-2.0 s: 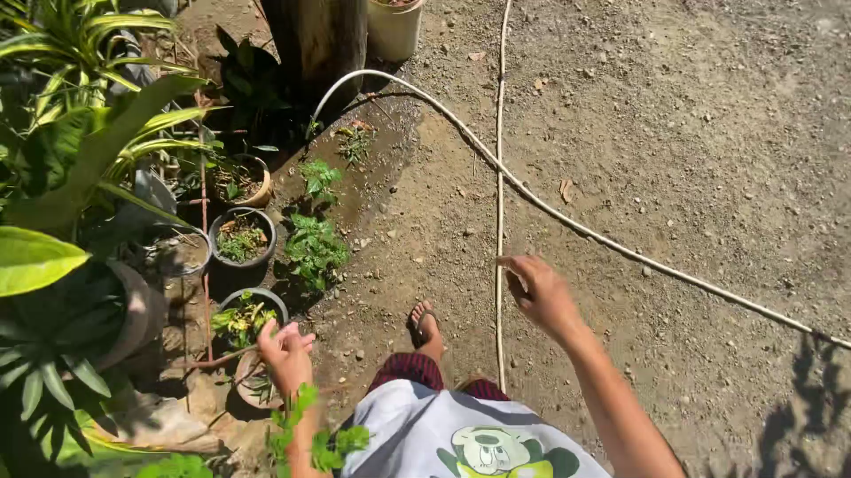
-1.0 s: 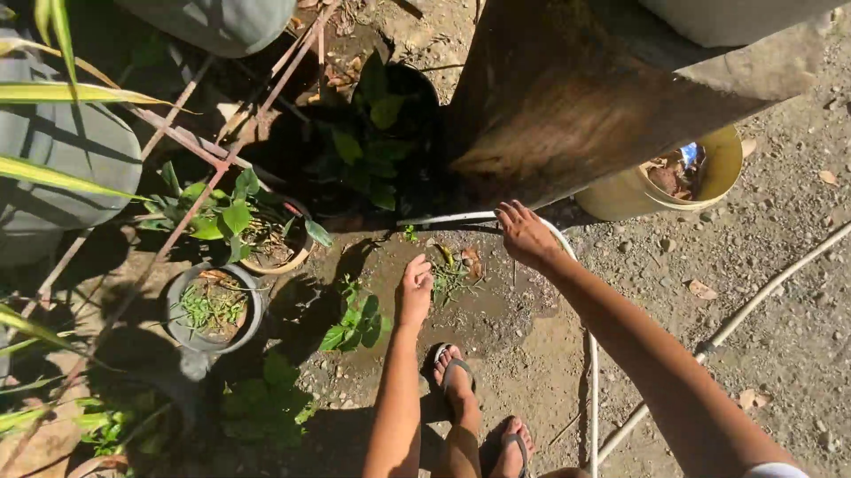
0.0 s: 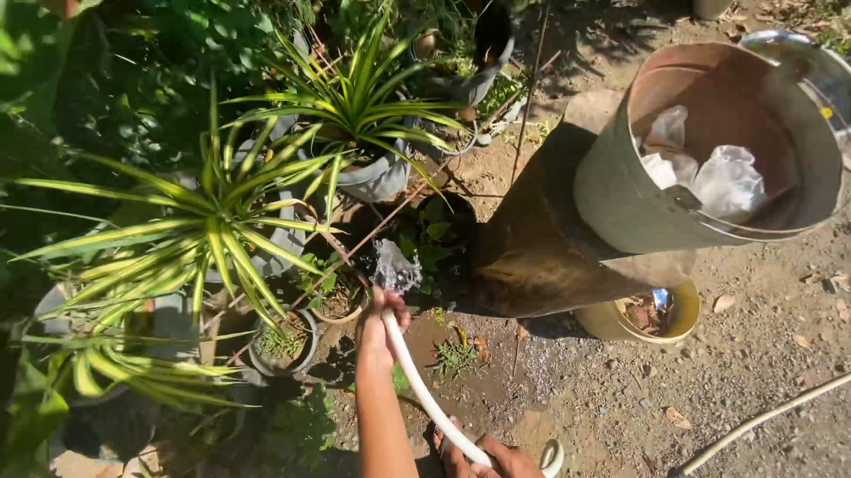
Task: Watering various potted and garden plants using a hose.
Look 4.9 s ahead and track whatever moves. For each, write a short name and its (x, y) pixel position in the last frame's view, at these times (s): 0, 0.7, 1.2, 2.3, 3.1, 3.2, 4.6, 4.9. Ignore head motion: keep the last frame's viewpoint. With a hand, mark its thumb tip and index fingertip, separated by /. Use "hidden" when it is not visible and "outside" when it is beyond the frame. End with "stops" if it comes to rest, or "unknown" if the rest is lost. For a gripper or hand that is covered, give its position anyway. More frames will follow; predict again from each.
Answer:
white garden hose: (425, 396) outside outside outside outside outside outside outside
left hand: (379, 292)/(399, 293) (539, 468)/(530, 429) outside outside outside outside outside outside
right hand: (476, 464)/(476, 454) (489, 283)/(466, 277) (442, 265)/(442, 238) outside outside/(377, 469) outside/(353, 459) (267, 470)/(255, 424) (231, 473)/(215, 429)

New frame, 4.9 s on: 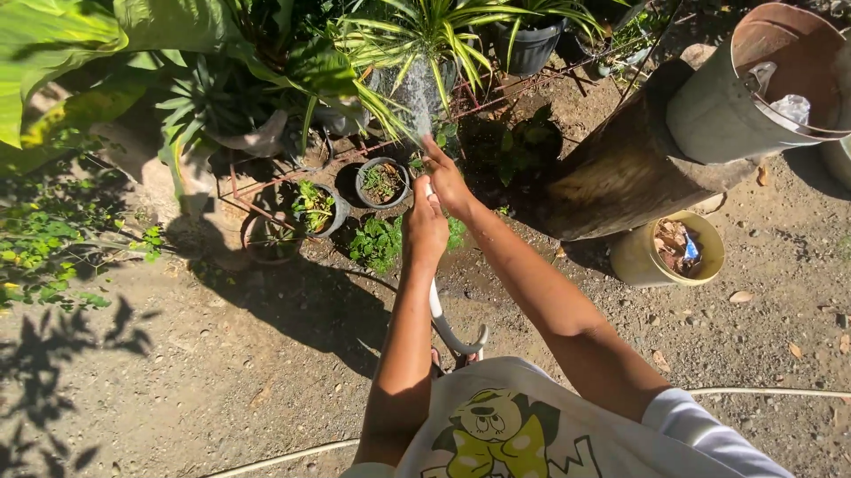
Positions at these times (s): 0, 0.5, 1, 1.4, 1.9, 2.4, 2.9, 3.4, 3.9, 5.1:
white garden hose: (440, 323) (435, 331) (431, 342) (429, 350) (388, 355) (290, 365) (238, 379) (245, 387) (241, 398) (287, 390)
left hand: (433, 198)/(428, 178) (427, 206)/(428, 192) (411, 219)/(407, 202) (392, 232)/(386, 218) (357, 235)/(348, 218) (278, 244)/(280, 228) (214, 265)/(208, 247) (226, 270)/(227, 255) (216, 282)/(213, 267) (263, 298)/(262, 288)
right hand: (425, 159)/(422, 135) (424, 152)/(426, 127) (395, 155)/(396, 132) (372, 168)/(374, 144) (349, 174)/(352, 154) (299, 181)/(304, 159) (238, 210)/(239, 191) (242, 217)/(244, 200) (221, 233)/(218, 211) (268, 295)/(260, 289)

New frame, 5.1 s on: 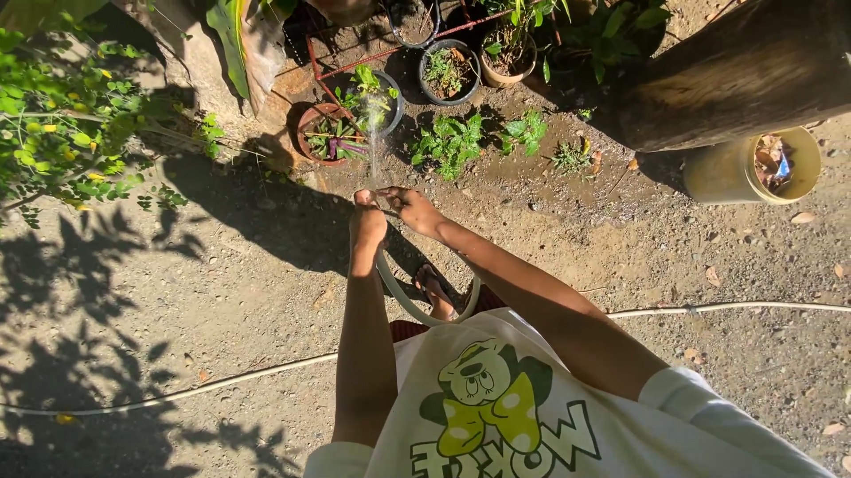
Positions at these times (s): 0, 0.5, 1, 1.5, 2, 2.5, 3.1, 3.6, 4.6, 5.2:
white garden hose: (404, 300) (425, 294) (465, 279) (494, 275) (544, 270) (613, 225) (573, 266) (602, 282) (539, 320) (449, 376)
left hand: (371, 205)/(368, 194) (396, 194)/(396, 189) (461, 179)/(461, 170) (510, 170)/(509, 161) (595, 160)/(594, 152) (632, 143)/(637, 150) (596, 160)/(601, 151) (569, 196)/(578, 191) (464, 254)/(464, 242) (371, 297)/(373, 289)
right hand: (396, 203)/(382, 195) (418, 206)/(407, 197) (484, 194)/(471, 184) (519, 208)/(513, 190) (562, 226)/(546, 221) (622, 252)/(613, 269) (591, 281)/(567, 314) (724, 275)/(696, 290) (625, 268)/(624, 294) (520, 328)/(525, 351)

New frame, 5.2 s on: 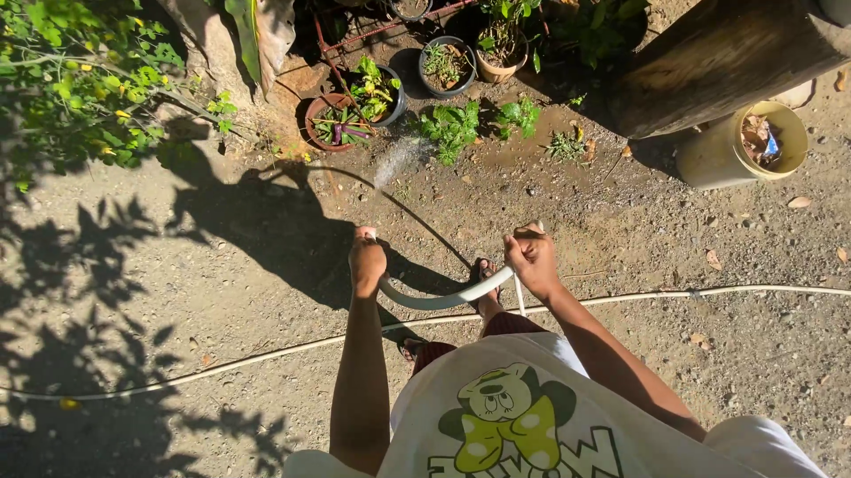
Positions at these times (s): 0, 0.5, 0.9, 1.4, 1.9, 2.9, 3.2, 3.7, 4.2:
white garden hose: (441, 301) (389, 348) (407, 336) (468, 322) (506, 302) (753, 291) outside outside outside
left hand: (368, 236)/(371, 231) (329, 274)/(334, 262) (361, 251)/(368, 241) (439, 209)/(453, 198) (469, 170)/(482, 157) (815, 154)/(827, 150) outside outside outside
right hand: (506, 238)/(513, 263) (447, 284)/(454, 308) (480, 270)/(483, 297) (561, 255)/(553, 284) (612, 252)/(597, 280) outside/(812, 371) outside outside outside

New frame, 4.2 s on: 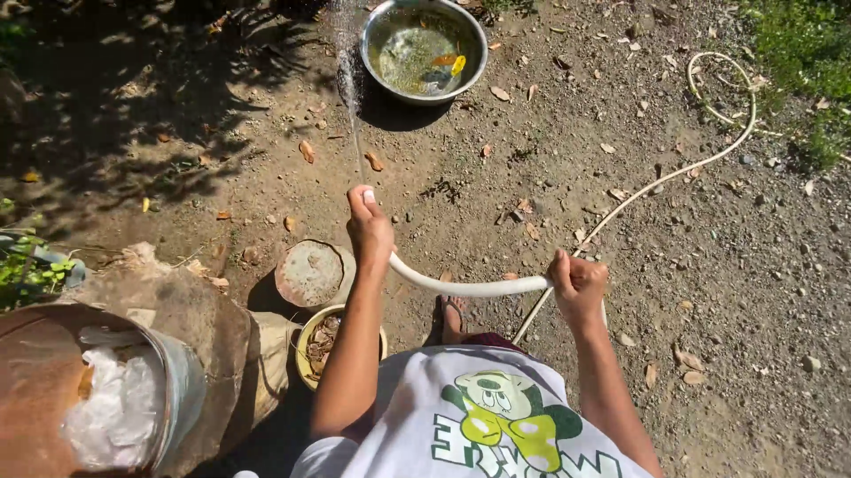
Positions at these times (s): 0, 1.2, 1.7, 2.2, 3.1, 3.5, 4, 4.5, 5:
white garden hose: (465, 288) outside outside outside outside outside outside outside outside
left hand: (369, 199)/(369, 189) outside outside outside outside outside outside outside outside
right hand: (558, 251)/(548, 277) outside outside outside outside outside outside outside outside

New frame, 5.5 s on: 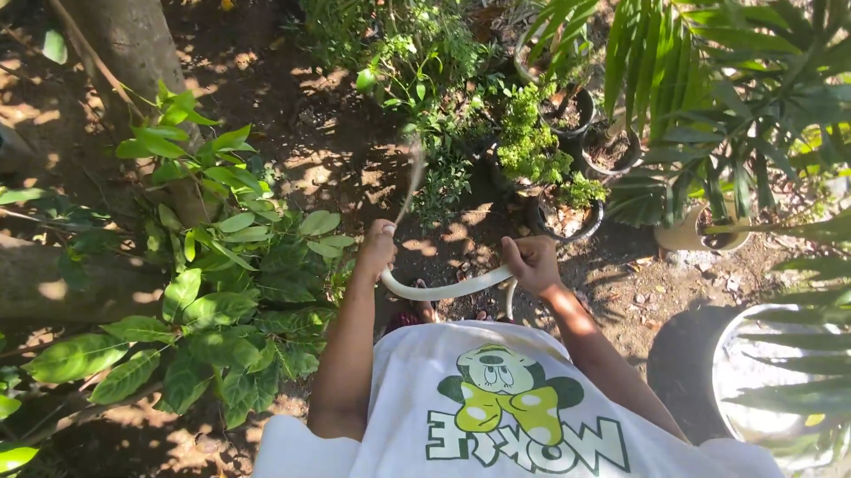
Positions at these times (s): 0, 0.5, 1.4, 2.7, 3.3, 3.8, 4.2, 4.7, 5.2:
white garden hose: (441, 292) (470, 297) (539, 339) (605, 370) (574, 343) (561, 332) (550, 331) (539, 335) (524, 342)
left hand: (389, 227)/(395, 228) (426, 209)/(431, 209) (520, 244)/(524, 246) (628, 267)/(628, 270) (557, 225)/(558, 226) (530, 214)/(532, 213) (510, 225)/(511, 223) (487, 238)/(491, 234) (453, 244)/(453, 239)
right hand: (504, 240)/(514, 265) (551, 261)/(551, 287) (644, 333)/(628, 355) (732, 392)/(700, 410) (693, 351)/(673, 375) (662, 318)/(647, 344) (648, 310)/(636, 337) (636, 307)/(625, 334) (609, 306)/(602, 329)

